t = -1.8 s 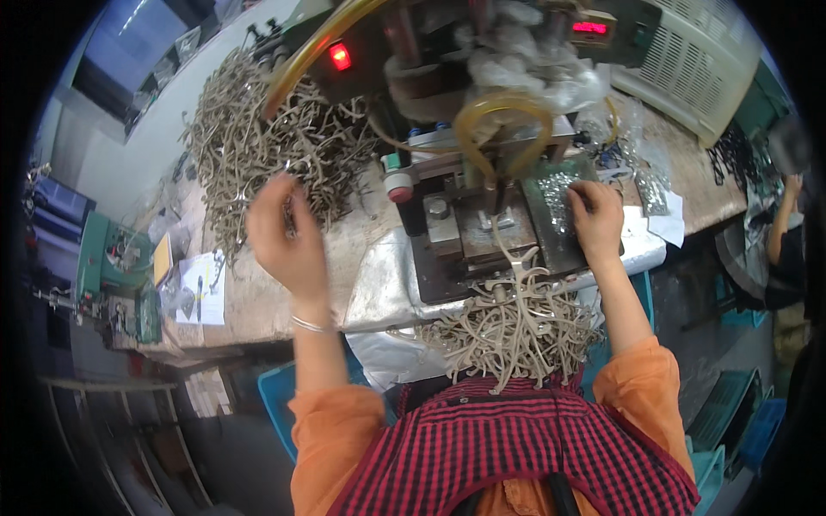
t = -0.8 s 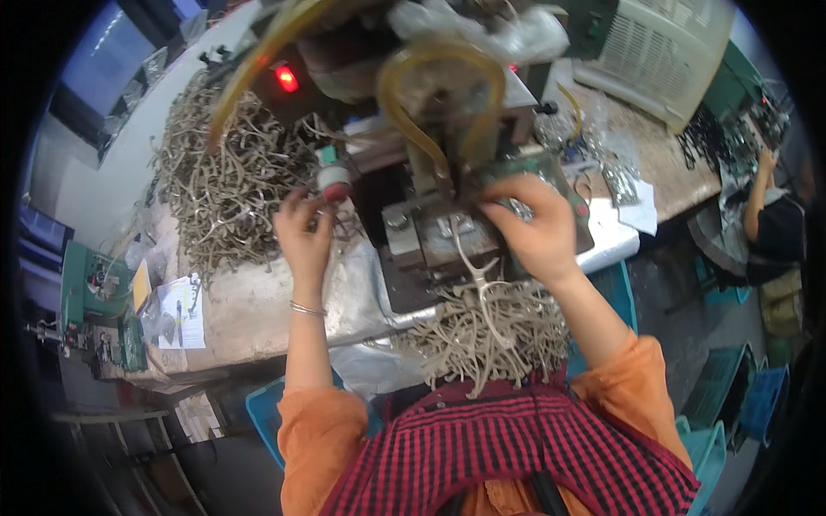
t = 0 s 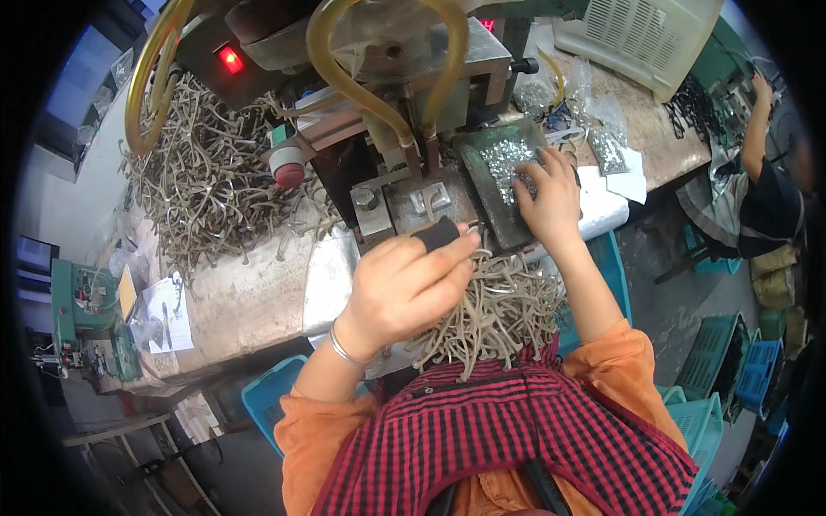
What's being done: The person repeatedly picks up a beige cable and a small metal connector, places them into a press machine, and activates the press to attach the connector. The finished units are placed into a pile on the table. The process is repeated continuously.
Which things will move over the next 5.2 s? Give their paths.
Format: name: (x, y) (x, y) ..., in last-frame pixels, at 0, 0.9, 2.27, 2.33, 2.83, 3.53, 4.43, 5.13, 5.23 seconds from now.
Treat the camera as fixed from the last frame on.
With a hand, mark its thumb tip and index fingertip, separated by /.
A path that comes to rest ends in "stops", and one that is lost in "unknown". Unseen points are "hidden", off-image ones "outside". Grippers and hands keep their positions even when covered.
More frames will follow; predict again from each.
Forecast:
beige branched cable: (472, 245) (489, 238) hidden hidden hidden hidden hidden hidden hidden
beige branched cable: hidden hidden (435, 247) (448, 245) (479, 246) (394, 240) hidden hidden hidden
beige branched cable: hidden hidden hidden hidden hidden hidden (306, 186) (471, 237) (477, 235)
left hand: (456, 275)/(460, 272) (275, 231)/(269, 230) (394, 274)/(394, 277) (419, 278)/(423, 279) (444, 293)/(449, 282) (310, 227)/(316, 217) (277, 196)/(257, 188) (454, 280)/(462, 273) (456, 278)/(470, 268)
right hand: (519, 181)/(524, 170) (520, 159)/(517, 148) (491, 188)/(489, 160) (520, 182)/(525, 167) (503, 174)/(511, 164) (513, 173)/(509, 165) (426, 190)/(439, 145) (525, 173)/(532, 166) (523, 174)/(530, 168)

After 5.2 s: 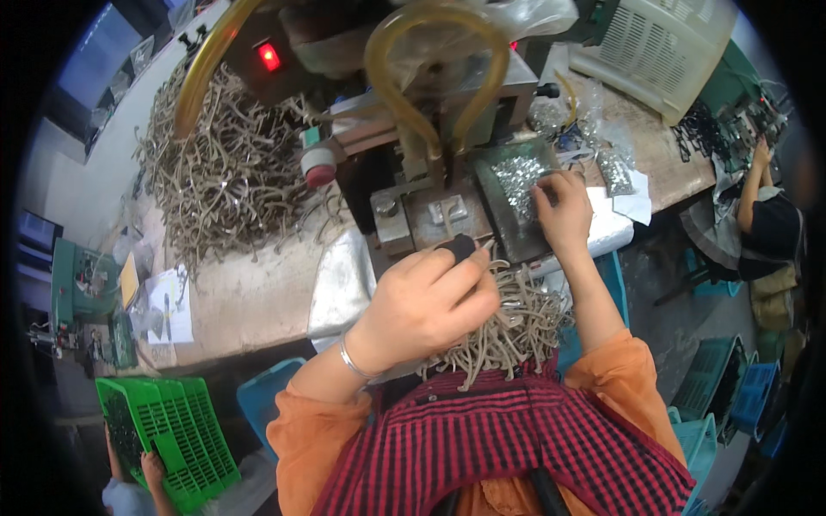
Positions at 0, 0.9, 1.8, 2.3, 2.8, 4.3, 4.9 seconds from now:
beige branched cable: hidden hidden (307, 184) (484, 257) (493, 258) hidden hidden
beige branched cable: hidden hidden hidden hidden hidden (310, 180) (487, 256)
left hand: (470, 289)/(485, 280) (307, 213)/(306, 217) (286, 190)/(283, 190) (482, 280)/(479, 280) (484, 295)/(480, 291) (295, 190)/(275, 177) (468, 283)/(477, 277)
right hand: (535, 194)/(543, 189) (534, 188)/(534, 178) (450, 202)/(462, 147) (538, 192)/(542, 188) (537, 181)/(537, 174) (451, 205)/(466, 154) (533, 197)/(537, 185)

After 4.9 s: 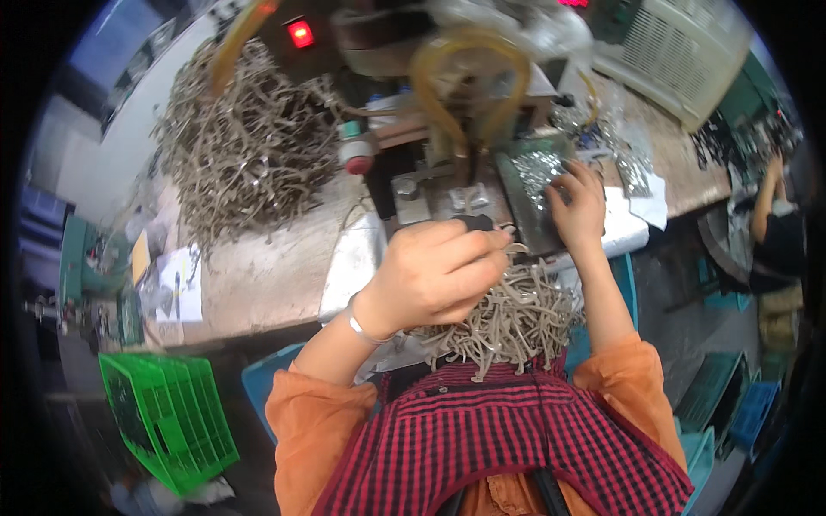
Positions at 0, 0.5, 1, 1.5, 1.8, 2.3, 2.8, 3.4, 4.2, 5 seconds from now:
bunch of beige cables: (506, 322) (506, 322) (506, 322) (506, 322) (506, 322) (506, 322) (506, 322) (506, 322) (506, 322) (543, 299)
beige branched cable: (508, 240) (497, 254) (497, 254) (497, 254) hidden hidden hidden hidden hidden hidden
beige branched cable: hidden hidden (329, 204) (329, 221) (405, 243) (369, 145) (327, 130) (316, 142) (504, 257) (501, 247)
left hand: (487, 269)/(497, 261) (314, 198)/(312, 190) (331, 199)/(325, 191) (306, 221)/(307, 196) (377, 242)/(377, 221) (354, 148)/(358, 119) (329, 137)/(321, 112) (326, 143)/(309, 126) (488, 226)/(525, 231) (525, 363)/(496, 302)
right hand: (553, 191)/(557, 179) (557, 180)/(556, 170) (553, 218)/(557, 209) (472, 190)/(486, 144) (468, 198)/(485, 147) (550, 189)/(553, 181) (559, 177)/(564, 168) (471, 190)/(493, 147) (547, 190)/(552, 186) (547, 184)/(541, 172)

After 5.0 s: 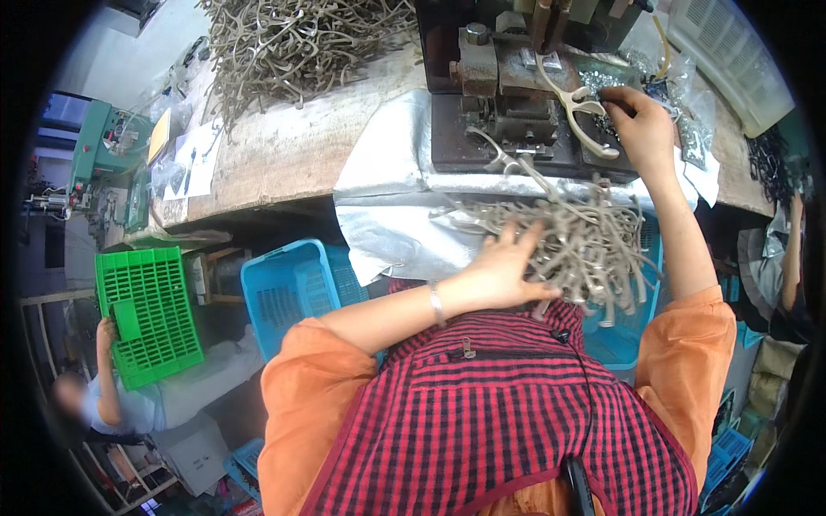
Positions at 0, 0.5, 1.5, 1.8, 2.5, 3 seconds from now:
bunch of beige cables: (574, 245) (605, 283) stops
beige branched cable: (570, 106) (570, 106) (570, 106) (561, 224) (628, 280) hidden
left hand: (553, 295)/(533, 221) (459, 199)/(471, 194) (482, 242)/(499, 208) (500, 214)/(508, 204) (533, 251)/(545, 240) (458, 236)/(474, 199)
right hand: (610, 103)/(605, 92) (622, 110)/(619, 94) (571, 250)/(570, 231) (551, 239)/(553, 228) (506, 234)/(507, 228) (600, 183)/(604, 186)

